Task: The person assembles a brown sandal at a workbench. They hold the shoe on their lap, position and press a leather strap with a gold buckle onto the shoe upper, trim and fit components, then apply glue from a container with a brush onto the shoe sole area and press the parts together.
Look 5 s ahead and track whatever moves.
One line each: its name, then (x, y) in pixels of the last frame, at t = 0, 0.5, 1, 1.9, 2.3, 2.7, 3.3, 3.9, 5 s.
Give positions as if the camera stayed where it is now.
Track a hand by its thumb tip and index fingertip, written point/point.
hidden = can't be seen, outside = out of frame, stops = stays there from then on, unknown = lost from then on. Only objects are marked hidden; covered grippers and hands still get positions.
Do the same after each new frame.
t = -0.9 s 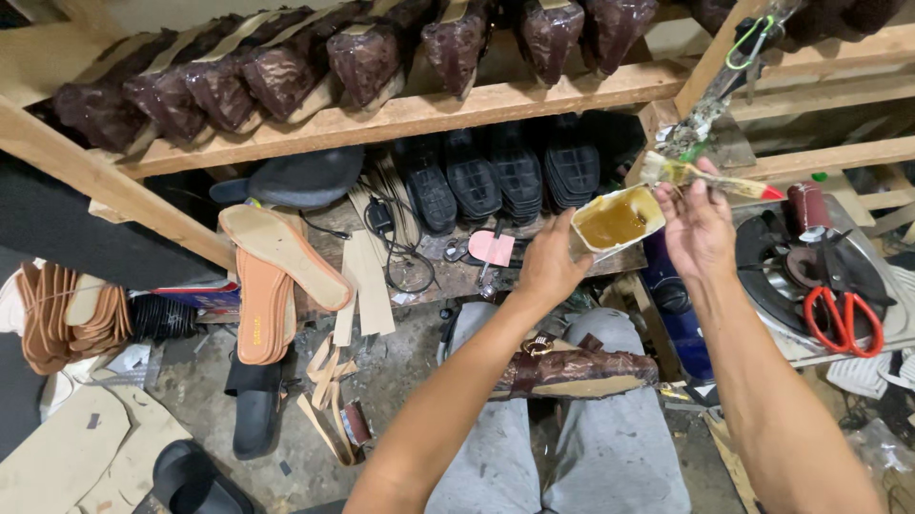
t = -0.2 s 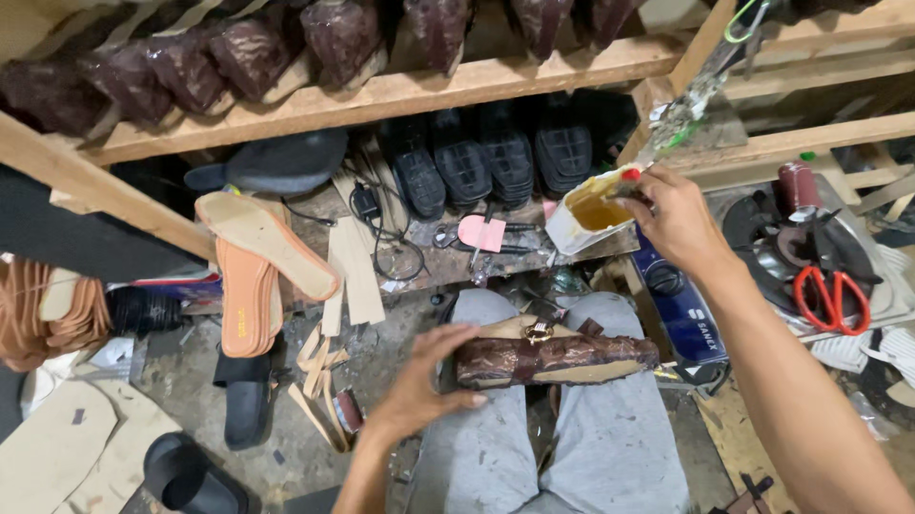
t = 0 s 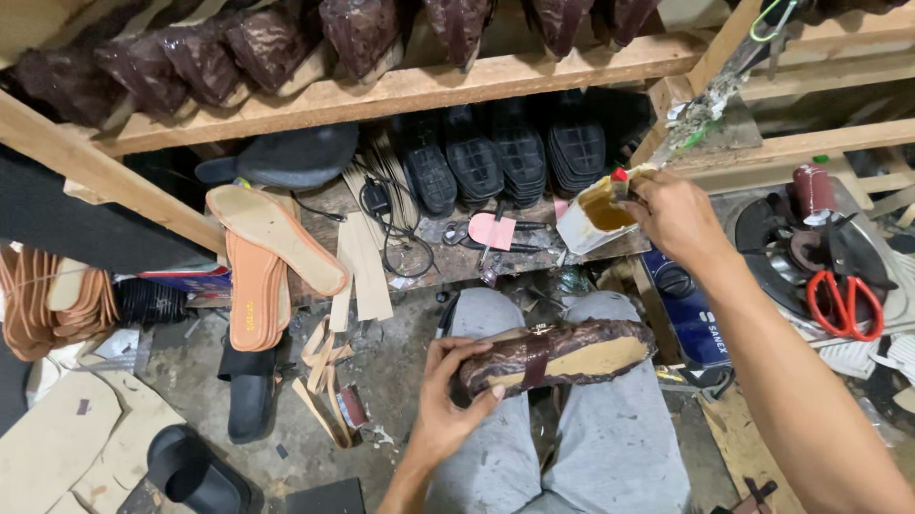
brown leather shoe on a last: (555, 357) (561, 358) (585, 377) (600, 419) (603, 423) (599, 424) (586, 416) (587, 400) (504, 436)
glue brush with red-tipped handle: (619, 188) (647, 187) (795, 388) outside (725, 420) (730, 420) outside outside (663, 168)
left hand: (500, 391)/(487, 348) (528, 413)/(491, 354) (577, 440)/(536, 378) (581, 501)/(547, 470) (583, 511)/(550, 483) (577, 508)/(548, 482) (568, 500)/(530, 469) (564, 508)/(523, 449) (447, 392)/(519, 392)
right hand: (625, 208)/(633, 192) (652, 211)/(663, 197) (721, 379)/(732, 362) (654, 500)/(655, 473) (658, 461)/(661, 433) (662, 452)/(669, 421) (640, 508)/(650, 462) outside/(601, 491) (658, 198)/(668, 175)

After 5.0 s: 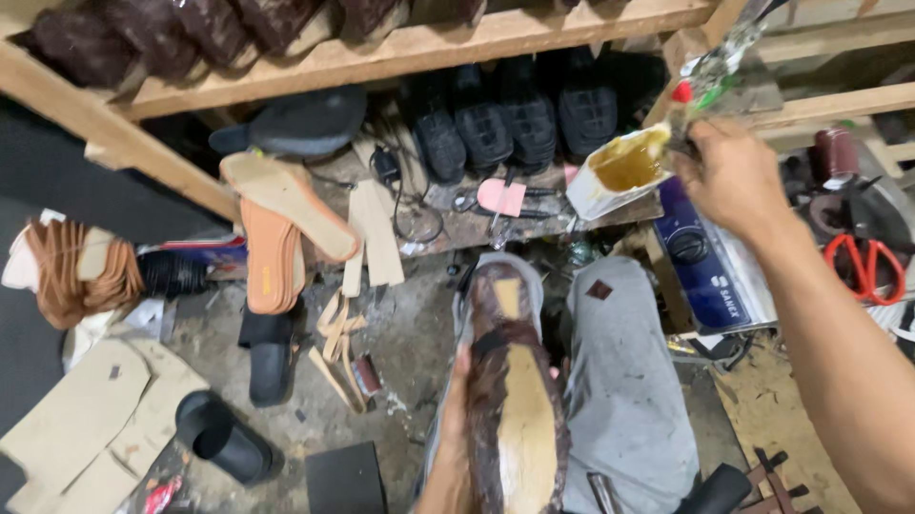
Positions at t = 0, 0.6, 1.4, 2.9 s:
brown leather shoe on a last: (512, 393) (538, 421) (525, 418) (574, 334)
glue brush with red-tipped handle: (676, 126) (709, 467) (632, 464) (640, 151)
left hand: (456, 349)/(527, 352) (488, 380)/(498, 304) (480, 370)/(497, 310) (499, 350)/(496, 304)
right hand: (670, 157)/(681, 133) (643, 426)/(634, 385) (601, 450)/(588, 408) (636, 144)/(652, 126)

